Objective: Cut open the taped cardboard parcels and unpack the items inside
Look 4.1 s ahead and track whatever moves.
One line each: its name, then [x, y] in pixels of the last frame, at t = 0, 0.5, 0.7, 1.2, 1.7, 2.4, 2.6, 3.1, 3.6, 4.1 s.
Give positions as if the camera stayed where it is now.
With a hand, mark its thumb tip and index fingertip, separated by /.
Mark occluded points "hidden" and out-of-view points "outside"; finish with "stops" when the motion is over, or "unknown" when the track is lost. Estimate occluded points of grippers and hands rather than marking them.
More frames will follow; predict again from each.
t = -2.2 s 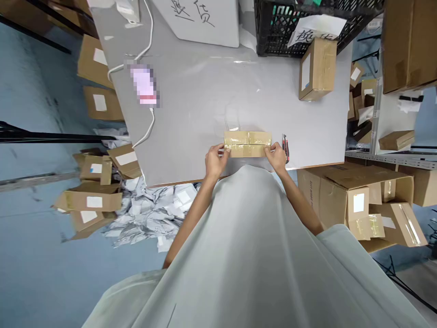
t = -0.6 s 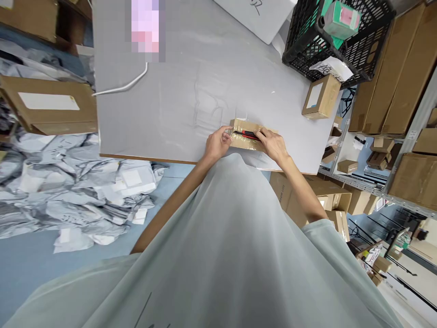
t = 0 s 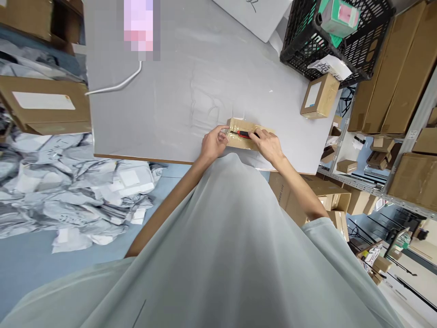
long taped cardboard box: [246, 134] [255, 136] [260, 137] [260, 136] [264, 137] [253, 138] [251, 138] [264, 138] [265, 137] [262, 138]
red and black utility knife: [244, 134] [254, 138] [281, 144] [281, 149] [283, 153] stops
left hand: [227, 140]/[229, 129] [225, 139]/[227, 129] [226, 139]/[225, 130] [223, 138]/[220, 135] [226, 136]/[220, 136] [221, 146]/[213, 126] [223, 145]/[214, 126] [241, 139]/[235, 112] [212, 125]/[205, 108] [218, 135]/[210, 117]
right hand: [257, 138]/[249, 134] [257, 143]/[248, 138] [284, 148]/[275, 145] [280, 154]/[280, 151] [260, 138]/[257, 133] [270, 131]/[269, 126] [266, 131]/[262, 132] [257, 139]/[271, 124] [274, 151]/[272, 144] [259, 147]/[272, 135]

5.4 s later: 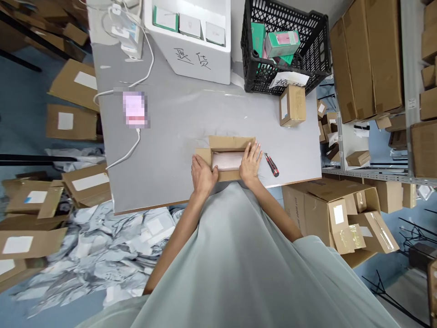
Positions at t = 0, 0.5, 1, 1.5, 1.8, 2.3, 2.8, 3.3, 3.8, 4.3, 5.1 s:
long taped cardboard box: [228, 159] [232, 161] [235, 163] [234, 161] [234, 161] [234, 161] [234, 161] [232, 162] [233, 161] [232, 160] [234, 151]
white foam wrapping sheet: [227, 160] [227, 160] [240, 164] [234, 163] [235, 160] [196, 158] [171, 171] [174, 167] [183, 167] [183, 167] [158, 164]
left hand: [216, 167]/[197, 154] [210, 169]/[203, 153] [231, 171]/[235, 158] [225, 167]/[228, 169] [225, 159]/[229, 158] [181, 161]/[188, 158] [164, 170]/[171, 169] [198, 165]/[199, 162] [207, 165]/[205, 174] [210, 165]/[209, 166] [190, 164]/[192, 160]
right hand: [240, 162]/[249, 143] [261, 164]/[260, 150] [251, 164]/[247, 162] [243, 166]/[240, 168] [243, 159]/[242, 160] [206, 156]/[203, 155] [173, 164]/[175, 164] [238, 159]/[240, 151] [261, 159]/[259, 162] [258, 158]/[257, 162] [250, 152]/[255, 147]

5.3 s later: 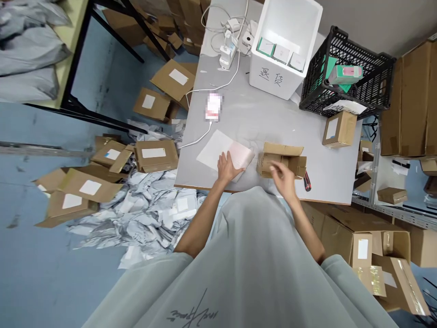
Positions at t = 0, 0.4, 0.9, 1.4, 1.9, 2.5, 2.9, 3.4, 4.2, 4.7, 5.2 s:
long taped cardboard box: [282, 161] [282, 161] [282, 161] [279, 161] [288, 157] [339, 173] stops
white foam wrapping sheet: [225, 154] [224, 155] [220, 161] [220, 159] [220, 159] [220, 159] [220, 159] [222, 162] [232, 164] [236, 166] [245, 166]
pink illustrated packet: hidden hidden hidden hidden hidden hidden hidden [232, 164] [257, 169] [256, 169] [275, 169]
left hand: [243, 169]/[227, 152] [235, 169]/[225, 156] [224, 166]/[221, 164] [260, 166]/[255, 157] [274, 157]/[269, 163] [328, 167]/[326, 164] [267, 157]/[266, 153] [221, 166]/[219, 162] [252, 171]/[250, 168] [251, 168]/[250, 168] [269, 169]/[267, 168]
right hand: [271, 168]/[269, 163] [239, 171]/[242, 166] [233, 173]/[238, 166] [294, 165]/[298, 157] [316, 168]/[308, 165] [354, 191]/[348, 189] [317, 169]/[314, 165] [239, 175]/[240, 168] [256, 166]/[258, 163] [261, 175]/[261, 169] [281, 173]/[283, 167]

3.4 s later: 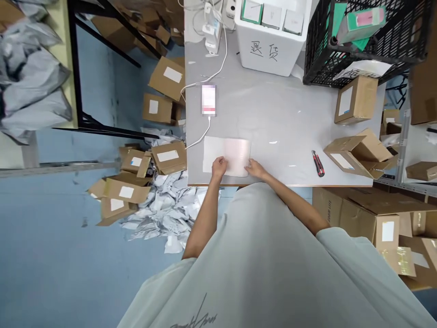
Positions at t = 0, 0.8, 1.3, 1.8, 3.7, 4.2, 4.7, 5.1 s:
white foam wrapping sheet: [227, 156] [236, 157] [241, 159] [251, 158] [362, 154] [351, 128] [320, 154] [324, 155]
pink illustrated packet: [237, 157] [262, 159] [262, 159] [282, 157] [261, 153] stops
left hand: [226, 160]/[225, 157] [258, 162]/[256, 159] [257, 159]/[255, 158] [275, 157]/[274, 156] [263, 158]/[256, 149] [298, 151]/[294, 145] [310, 159]/[305, 143] [319, 161]/[313, 153]
right hand: [245, 167]/[246, 160] [261, 157]/[263, 153] [269, 164]/[268, 158] [289, 160]/[291, 154] [388, 154]/[368, 149] [365, 146]/[365, 134] unknown

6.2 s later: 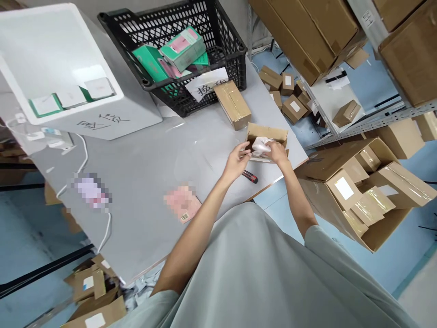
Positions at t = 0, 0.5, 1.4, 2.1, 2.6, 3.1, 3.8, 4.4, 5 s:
pink illustrated packet: [183, 203] [183, 203] [182, 204] [184, 193] [195, 199] [196, 196] [178, 203] [185, 205] [181, 206]
left hand: [251, 155]/[249, 144] [176, 204]/[173, 201] [171, 212]/[176, 212] [185, 214]/[185, 205] [179, 214]/[183, 208] [181, 213]/[177, 203] [170, 210]/[177, 205] [170, 218]/[175, 208] [162, 221]/[169, 217]
right hand: [265, 153]/[265, 146] [227, 167]/[227, 163] [175, 215]/[183, 208] [184, 202]/[191, 200] [195, 199]/[200, 197] [196, 197]/[203, 193] [179, 219]/[180, 206] [187, 208]/[196, 200] [187, 208]/[195, 201]

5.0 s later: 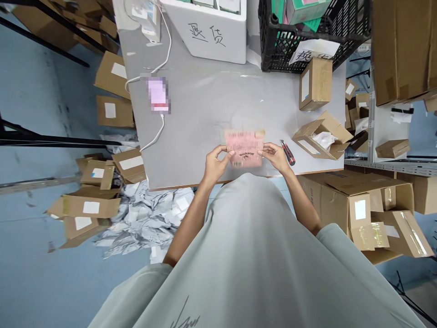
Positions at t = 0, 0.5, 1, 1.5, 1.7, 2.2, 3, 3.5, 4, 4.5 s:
pink illustrated packet: [244, 149] [245, 149] [245, 148] [239, 156] [244, 146] [244, 143] [245, 143] [259, 147] [263, 130] [291, 79]
left hand: [235, 151]/[233, 152] [229, 150]/[231, 150] [237, 153]/[234, 152] [237, 154]/[236, 142] [226, 149]/[216, 134] [233, 155]/[230, 154] [235, 158]/[232, 155] [263, 172]/[253, 158] [260, 145]/[253, 138] [288, 93]/[275, 91]
right hand: [257, 152]/[259, 150] [259, 147]/[256, 149] [257, 146]/[260, 151] [249, 153]/[244, 155] [257, 148]/[256, 148] [257, 144]/[259, 144] [256, 146]/[258, 147] [249, 145]/[249, 147] [274, 135]/[274, 134] [301, 100]/[301, 96]

